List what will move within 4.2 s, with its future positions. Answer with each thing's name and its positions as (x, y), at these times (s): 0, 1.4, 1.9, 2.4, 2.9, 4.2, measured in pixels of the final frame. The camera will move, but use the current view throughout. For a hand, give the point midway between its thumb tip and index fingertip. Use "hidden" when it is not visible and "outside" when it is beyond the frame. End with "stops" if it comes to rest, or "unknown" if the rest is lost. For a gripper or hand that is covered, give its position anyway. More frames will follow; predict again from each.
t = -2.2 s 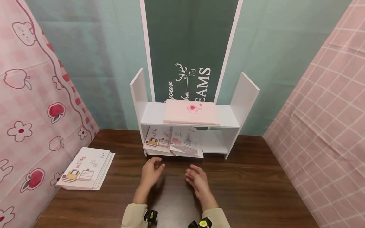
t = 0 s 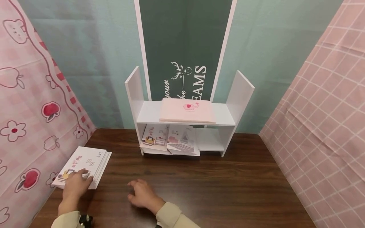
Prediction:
stack of notebooks with yellow desk illustrated cover: (83, 167) (87, 167) (97, 170) (108, 173) (115, 175) (116, 175)
left hand: (88, 176) (68, 179) (78, 182) (91, 186) (99, 188) (98, 185)
right hand: (130, 193) (132, 187) (139, 184) (151, 182) (157, 183) (135, 187)

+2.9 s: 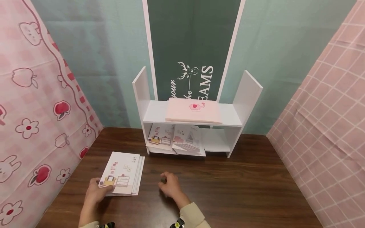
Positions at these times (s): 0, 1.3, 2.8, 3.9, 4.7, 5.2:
stack of notebooks with yellow desk illustrated cover: (122, 173) (123, 174) (128, 174) (147, 175) (172, 170) (182, 167)
left hand: (106, 185) (105, 182) (109, 189) (130, 191) (157, 186) (169, 182)
right hand: (162, 183) (141, 185) (148, 187) (171, 189) (196, 186) (208, 184)

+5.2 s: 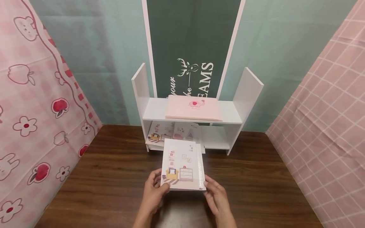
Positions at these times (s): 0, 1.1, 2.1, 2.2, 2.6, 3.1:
stack of notebooks with yellow desk illustrated cover: (182, 165) (209, 145) (213, 137) stops
left hand: (169, 180) (199, 156) (205, 146) stops
right hand: (208, 182) (233, 163) (236, 150) stops

